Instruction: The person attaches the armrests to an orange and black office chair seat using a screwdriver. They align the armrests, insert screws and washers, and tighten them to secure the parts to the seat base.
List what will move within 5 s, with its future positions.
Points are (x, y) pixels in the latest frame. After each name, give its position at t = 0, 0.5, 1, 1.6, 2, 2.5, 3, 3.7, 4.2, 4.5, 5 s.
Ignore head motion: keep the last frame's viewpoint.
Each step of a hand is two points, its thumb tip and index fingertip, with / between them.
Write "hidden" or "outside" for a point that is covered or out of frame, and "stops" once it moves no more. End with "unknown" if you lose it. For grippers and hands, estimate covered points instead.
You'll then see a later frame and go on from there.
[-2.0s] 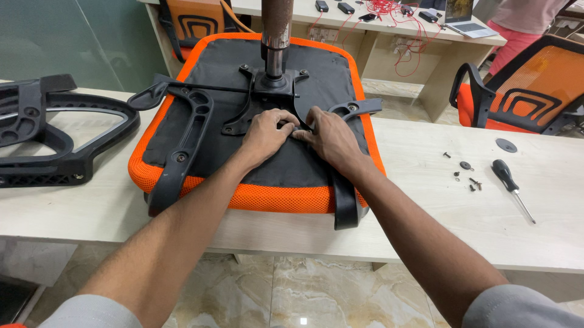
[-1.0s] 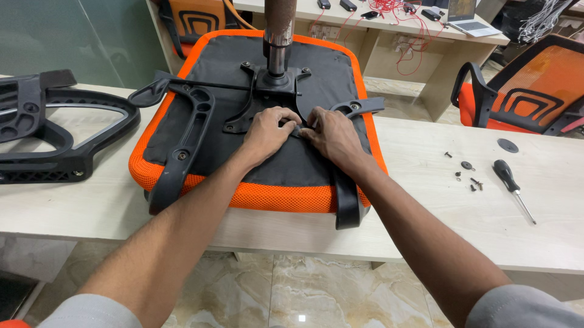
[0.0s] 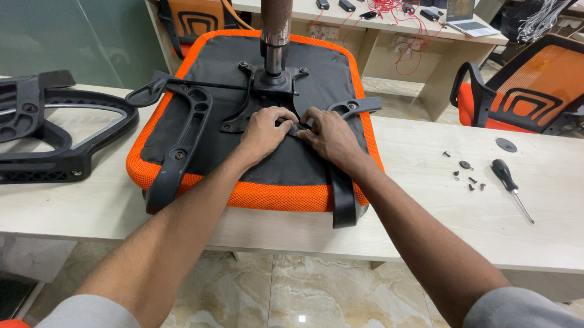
right hand: (297, 134)/(305, 124) (303, 133)/(316, 132) (303, 133)/(305, 130) (298, 133)/(309, 124) (302, 132)/(305, 130) (303, 131)/(319, 132) (301, 133)/(307, 130) (305, 131)/(314, 130) stops

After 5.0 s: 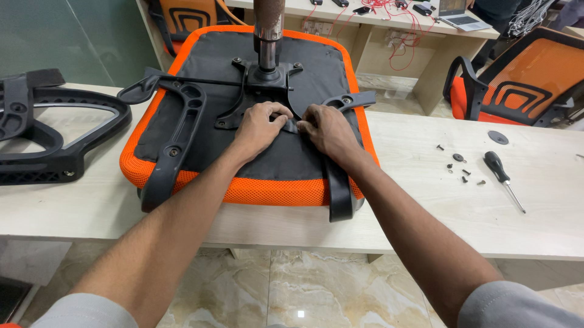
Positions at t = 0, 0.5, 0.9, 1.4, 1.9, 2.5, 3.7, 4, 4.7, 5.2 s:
black-handled screwdriver: (503, 178) (503, 178) (503, 178) (503, 178) (503, 178) (508, 191) (351, 87) (318, 56) (282, 62) (282, 58)
left hand: (287, 118)/(290, 115) (289, 118)/(292, 116) (309, 127)/(311, 123) (437, 179)/(435, 175) (484, 200)/(479, 194) (494, 200)/(484, 195) (374, 170)/(368, 168) (307, 136)/(305, 129) (273, 109)/(275, 103) (276, 110)/(282, 98)
right hand: (298, 124)/(307, 123) (302, 126)/(311, 125) (333, 126)/(334, 123) (437, 185)/(436, 175) (521, 192)/(521, 185) (524, 197)/(520, 193) (413, 75)/(382, 82) (356, 43)/(342, 53) (303, 53)/(289, 57) (297, 57)/(286, 56)

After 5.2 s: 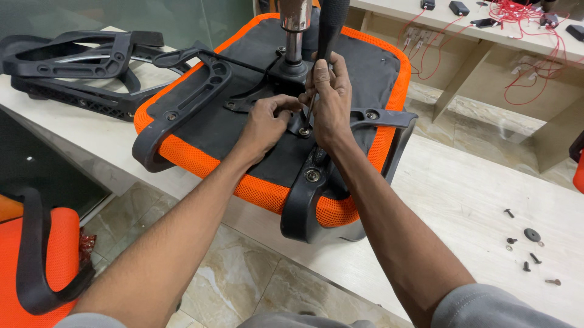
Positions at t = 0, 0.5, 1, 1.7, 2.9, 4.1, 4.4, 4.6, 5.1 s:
left hand: (292, 112)/(303, 102) (310, 118)/(312, 113) (319, 120)/(316, 118) (314, 118)/(312, 123) (318, 125)/(317, 126) (316, 118)/(316, 117) stops
right hand: (320, 62)/(315, 58) (312, 58)/(306, 54) (308, 53)/(311, 49) outside/(310, 17) outside/(310, 4) outside/(317, 22) outside/(318, 22) outside/(317, 21) outside/(320, 15)

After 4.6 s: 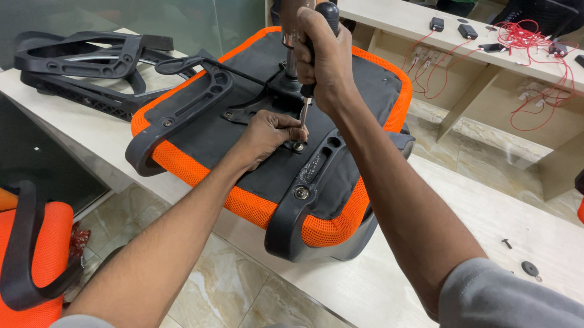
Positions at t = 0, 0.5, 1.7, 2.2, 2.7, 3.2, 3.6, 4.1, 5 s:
black-handled screwdriver: (311, 78) (310, 74) (324, 85) (314, 76) (313, 77) (310, 77) (320, 79) stops
left hand: (307, 134)/(306, 134) (307, 135)/(306, 135) (303, 136)/(306, 137) (307, 138)/(306, 136) (307, 139)/(305, 137) (306, 141)/(304, 139) (298, 119)/(302, 126) (305, 135)/(307, 131) (305, 139)/(305, 134)
right hand: (304, 14)/(310, 40) (311, 6)/(314, 34) (340, 1)/(335, 34) outside/(312, 32) (318, 0)/(317, 33) outside/(316, 29) (329, 2)/(328, 31) (318, 1)/(319, 27) outside/(322, 27)

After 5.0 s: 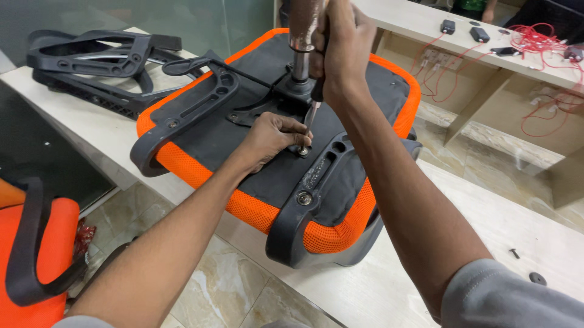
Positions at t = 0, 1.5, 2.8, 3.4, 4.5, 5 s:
black-handled screwdriver: (321, 80) (315, 85) (318, 84) (317, 82) (420, 163) (421, 249)
left hand: (308, 142)/(309, 136) (311, 143)/(311, 139) (312, 139)/(313, 137) (312, 138)/(314, 137) (331, 123)/(334, 127) (429, 280)/(428, 261)
right hand: outside/(327, 31) (319, 5)/(319, 38) (327, 7)/(319, 40) (323, 2)/(321, 36) (422, 121)/(432, 128) (424, 259)/(433, 239)

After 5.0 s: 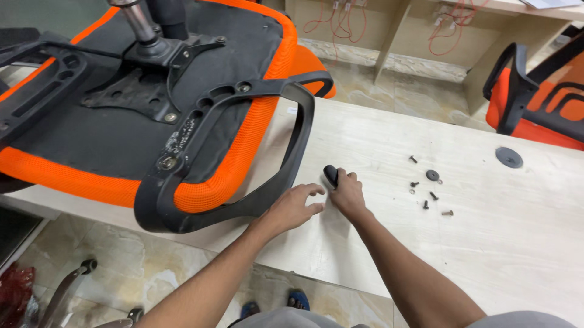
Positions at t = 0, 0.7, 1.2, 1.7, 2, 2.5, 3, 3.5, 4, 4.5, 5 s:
black-handled screwdriver: (338, 184) (361, 204) (353, 201) stops
brass-coloured screw: (447, 212) (447, 212) (440, 214) (445, 207) (407, 218) (403, 217) (391, 219) (371, 216) (348, 212) (319, 207) (154, 267)
small metal ring washer: (440, 181) (440, 181) (440, 181) (440, 181) (440, 181) (440, 181) (440, 181) (442, 180) (424, 185) (340, 210) (167, 279)
left hand: (323, 208)/(323, 191) (378, 226)/(376, 211) (435, 223)/(434, 214) (439, 232)/(437, 222) (441, 219)/(434, 213) (438, 220)/(431, 219) (423, 219)/(421, 217) (425, 217)/(422, 219) (412, 213)/(417, 210) (350, 222)/(344, 216) outside/(133, 316)
right hand: (335, 191)/(340, 171) (380, 226)/(380, 218) (469, 223)/(468, 212) (474, 215)/(475, 218) (446, 225)/(447, 226) (445, 212)/(437, 212) (436, 201)/(430, 197) (453, 183)/(453, 181) (441, 189)/(437, 188) (357, 214)/(355, 216) (172, 308)/(172, 299)

